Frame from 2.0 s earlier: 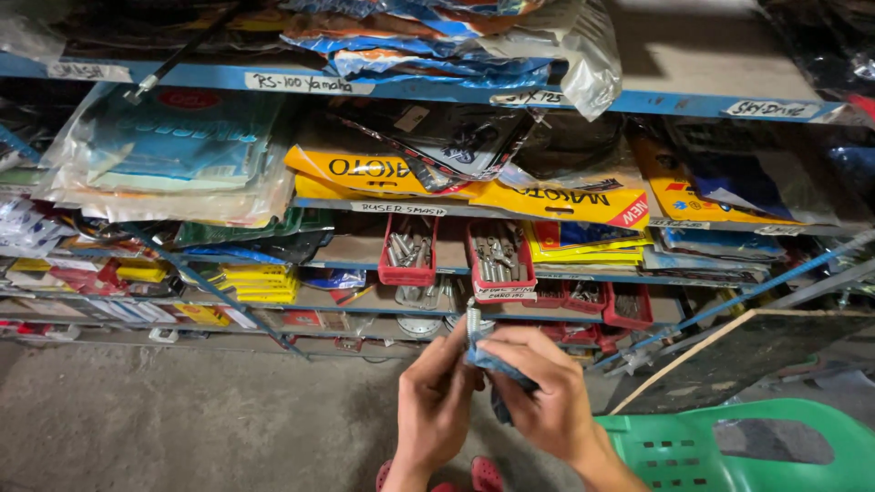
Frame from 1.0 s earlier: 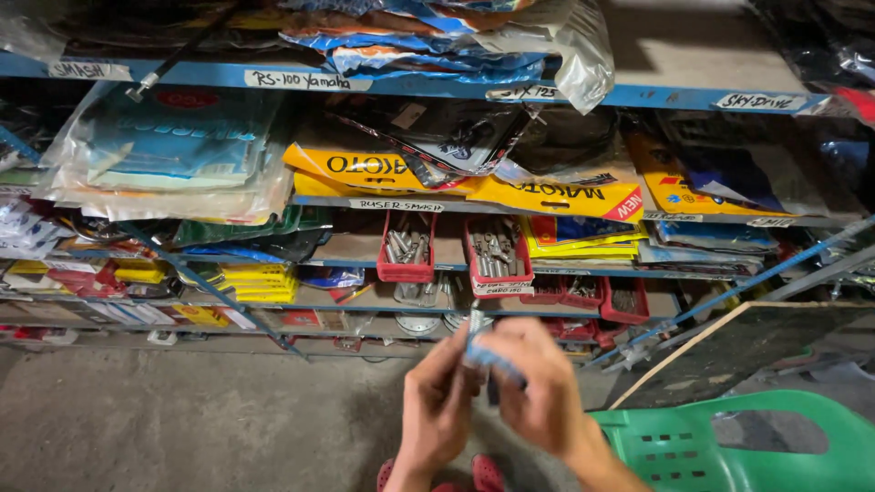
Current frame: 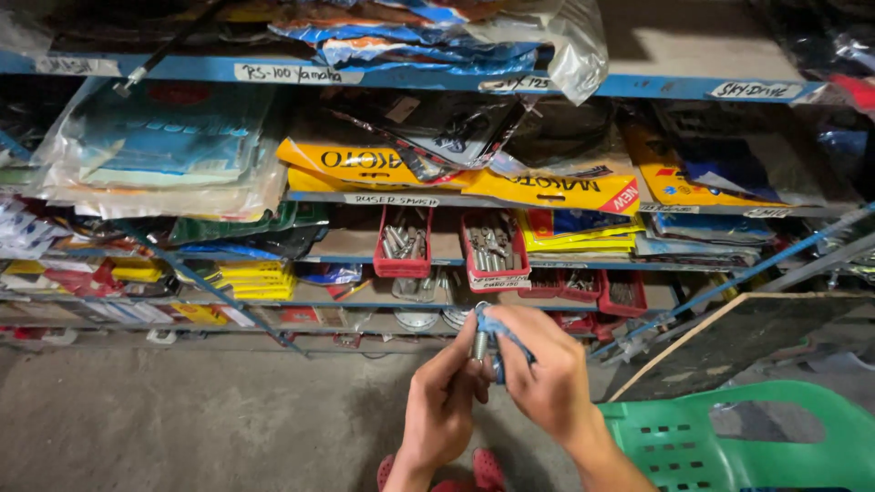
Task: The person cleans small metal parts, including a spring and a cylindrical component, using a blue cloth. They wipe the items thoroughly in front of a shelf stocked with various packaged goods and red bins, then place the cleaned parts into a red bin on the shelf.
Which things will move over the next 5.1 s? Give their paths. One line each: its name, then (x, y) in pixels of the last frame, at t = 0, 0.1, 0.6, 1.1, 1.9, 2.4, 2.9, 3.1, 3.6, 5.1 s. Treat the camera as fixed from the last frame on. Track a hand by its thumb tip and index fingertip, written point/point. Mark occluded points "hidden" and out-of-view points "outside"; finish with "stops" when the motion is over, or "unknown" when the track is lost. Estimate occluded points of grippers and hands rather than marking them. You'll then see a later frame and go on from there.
blue cloth: (499, 336) (489, 343) (476, 324) (439, 330) (418, 303) (428, 265) (496, 277) (497, 282) (497, 284) (503, 279)
silver metal spring: (480, 340) (474, 333) (468, 332) (435, 304) (405, 281) (412, 257) hidden hidden hidden hidden
left hand: (471, 367)/(485, 324) (468, 366)/(479, 321) (474, 361)/(471, 313) (437, 341)/(436, 295) (407, 304)/(404, 285) (415, 265)/(413, 258) (474, 274)/(477, 265) (487, 272)/(486, 274) (476, 264)/(474, 251) (478, 258)/(480, 262)
right hand: (499, 337)/(492, 313) (495, 353)/(482, 322) (483, 330)/(469, 305) (451, 339)/(430, 312) (417, 305)/(408, 279) (427, 265)/(421, 246) (494, 283)/(498, 260) (495, 290)/(496, 273) (495, 295)/(493, 285) (502, 289)/(495, 269)

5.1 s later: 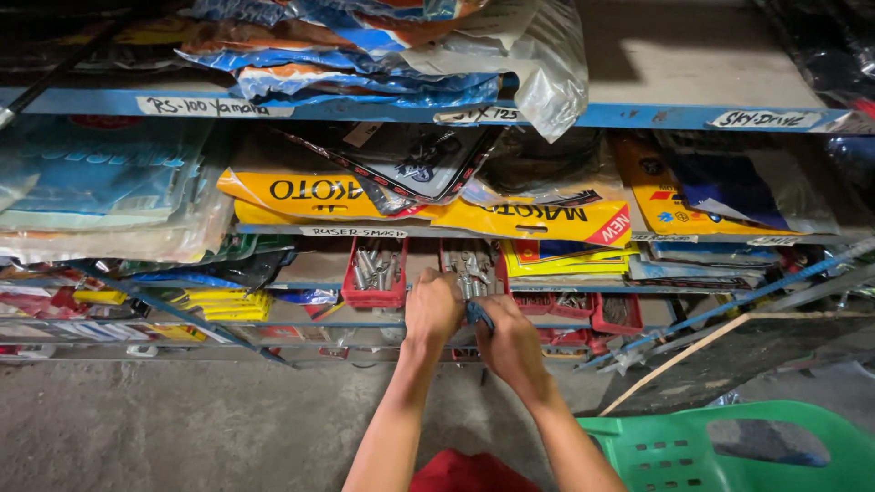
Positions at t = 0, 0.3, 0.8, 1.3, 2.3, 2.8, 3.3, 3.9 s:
blue cloth: (477, 314) (479, 317) (479, 316) (481, 316) (472, 306) (446, 322) (454, 336) (416, 333)
metal spring with whitish sleeve: hidden hidden hidden hidden (446, 288) (418, 314) (425, 317) (399, 318)
red plastic bin of metal parts: (375, 272) (375, 272) (375, 272) (375, 272) (375, 272) (375, 272) (369, 273) (382, 292)
left hand: (452, 288)/(456, 290) (451, 298)/(451, 291) (451, 293)/(449, 278) (452, 287)/(453, 291) (427, 284)/(430, 282) (406, 309)/(412, 304) (369, 287)/(375, 289) (389, 325)/(379, 325)
right hand: (476, 326)/(469, 303) (475, 325)/(470, 301) (477, 325)/(472, 301) (481, 325)/(476, 301) (466, 310)/(464, 280) (437, 326)/(438, 305) (446, 336)/(450, 317) (410, 338)/(409, 319)

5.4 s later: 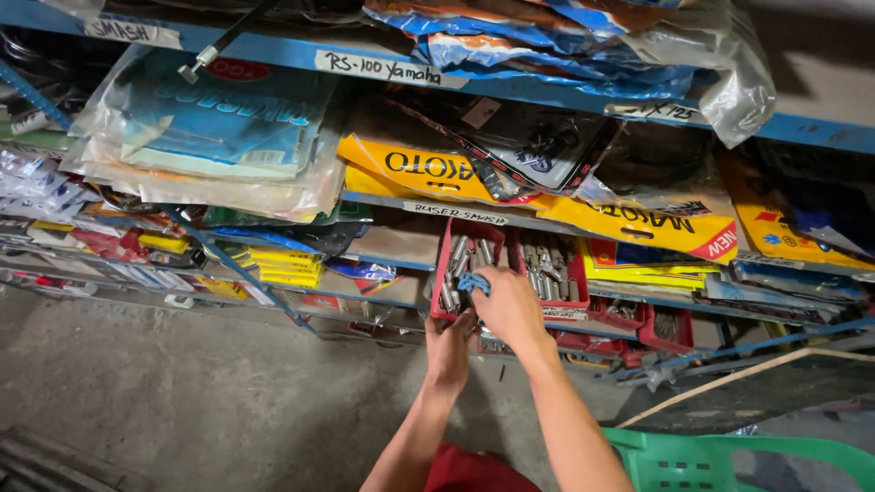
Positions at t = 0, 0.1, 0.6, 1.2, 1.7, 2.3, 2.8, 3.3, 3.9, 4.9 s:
blue cloth: (473, 284) (469, 289) (476, 289) (548, 317) (558, 333) (565, 351) (570, 349) (570, 355) (577, 385) (640, 405)
metal spring with whitish sleeve: hidden hidden hidden (521, 288) (532, 304) (537, 329) (552, 330) (543, 355) (546, 382) (622, 407)
red plastic bin of metal parts: (463, 268) (464, 267) (464, 268) (470, 265) (480, 261) (499, 264) stops
left hand: (469, 313)/(458, 307) (470, 311)/(456, 306) (471, 308)/(453, 310) (466, 286)/(464, 292) (475, 275)/(468, 286) (545, 326)/(542, 317) (541, 337)/(539, 326) (546, 369)/(553, 349) (541, 396)/(548, 386) (631, 449)/(635, 390)
right hand: (478, 291)/(472, 277) (472, 297)/(468, 284) (476, 299)/(474, 284) (537, 310)/(545, 299) (545, 324)/(555, 311) (551, 348)/(559, 329) (579, 345)/(563, 327) (558, 352)/(558, 347) (559, 381)/(556, 375) (632, 395)/(625, 373)

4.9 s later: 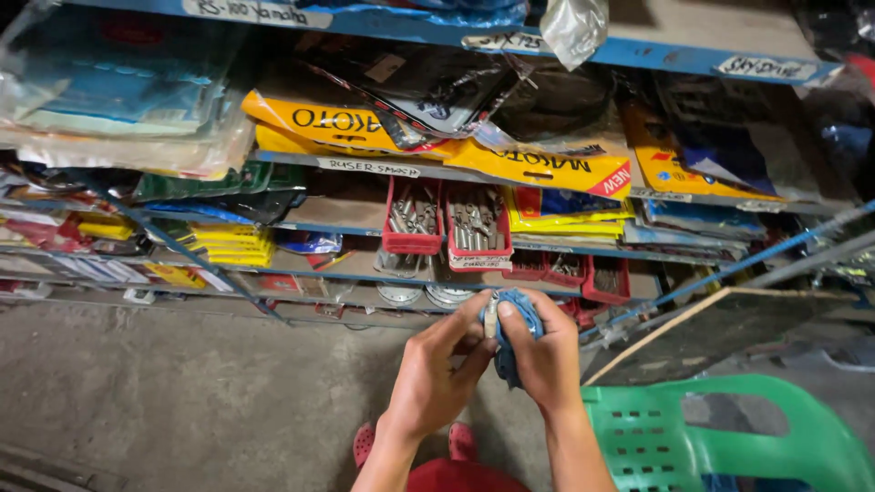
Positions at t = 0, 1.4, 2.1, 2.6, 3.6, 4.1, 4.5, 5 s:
blue cloth: (514, 321) (484, 325) (455, 315) (434, 338) (658, 478) outside outside (712, 486)
metal spring with whitish sleeve: (491, 320) (466, 328) (436, 327) (396, 323) (666, 442) outside outside (718, 430)
left hand: (491, 351)/(491, 298) (469, 362)/(456, 298) (441, 358)/(424, 299) (403, 351)/(382, 292) (641, 465)/(687, 410) outside outside/(729, 477) (684, 453)/(732, 414)
right hand: (506, 312)/(502, 295) (483, 315)/(474, 297) (450, 307)/(440, 288) (416, 331)/(400, 316) (659, 467)/(670, 439) outside outside/(718, 478) (717, 474)/(719, 447)

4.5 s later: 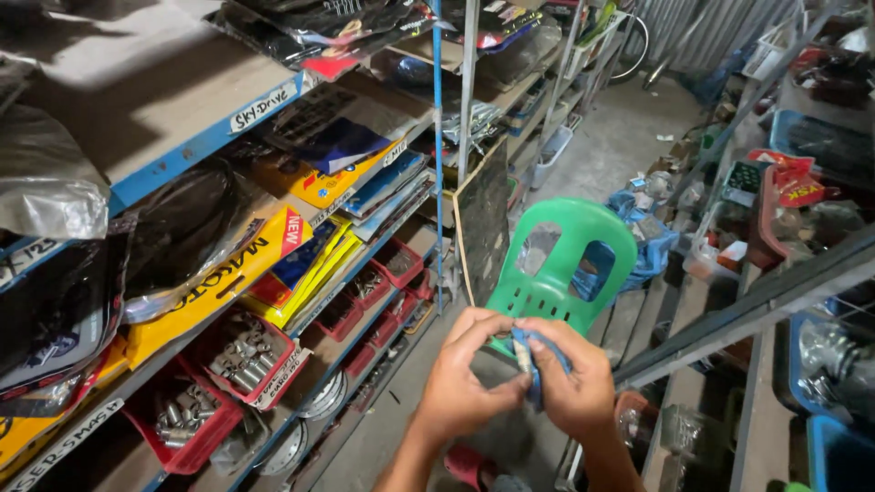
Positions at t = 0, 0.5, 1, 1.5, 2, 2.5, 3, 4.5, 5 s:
blue cloth: (540, 355) (520, 340) (539, 290) (561, 328) (563, 348) (519, 344) (400, 374) (551, 367) (586, 353)
metal spring with whitish sleeve: (522, 354) (493, 307) (525, 297) (538, 287) (534, 303) (504, 341) (386, 381) (523, 322) (572, 340)
left hand: (523, 381)/(516, 328) (497, 340)/(486, 291) (526, 324)/(520, 271) (539, 324)/(537, 275) (537, 338)/(532, 290) (504, 362)/(497, 317) (397, 406)/(366, 359) (525, 356)/(519, 305) (569, 365)/(571, 317)
right hand: (535, 347)/(523, 329) (516, 330)/(499, 317) (536, 286)/(520, 267) (557, 324)/(546, 306) (556, 342)/(541, 323) (513, 333)/(499, 319) (390, 366)/(370, 363) (543, 356)/(530, 345) (583, 342)/(572, 329)

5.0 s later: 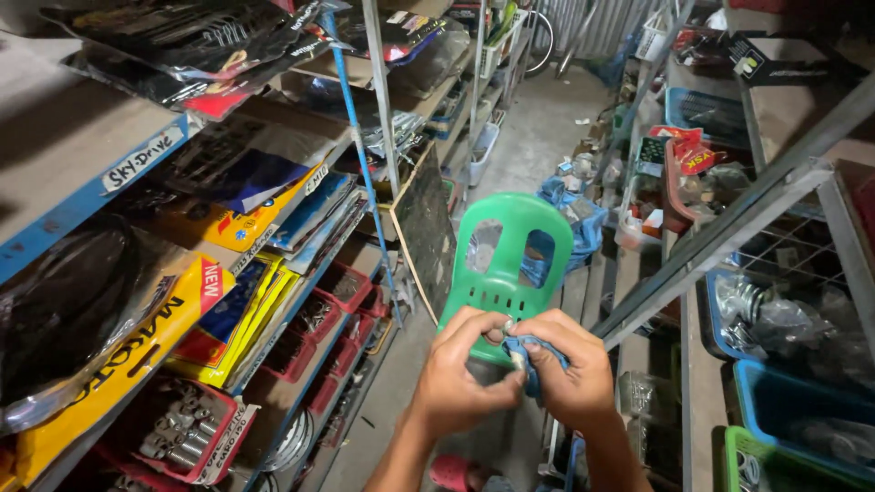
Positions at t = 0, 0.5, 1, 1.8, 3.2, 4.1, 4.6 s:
blue cloth: (530, 357) (517, 350) (503, 355) (372, 403) outside outside outside
metal spring with whitish sleeve: (514, 347) (499, 340) (476, 322) (346, 388) outside outside outside
left hand: (515, 373)/(509, 325) (499, 362)/(491, 316) (481, 357)/(471, 309) (361, 413)/(335, 376) outside outside outside
right hand: (527, 345)/(514, 335) (512, 341)/(499, 331) (496, 346)/(483, 338) (360, 392)/(342, 391) outside outside outside

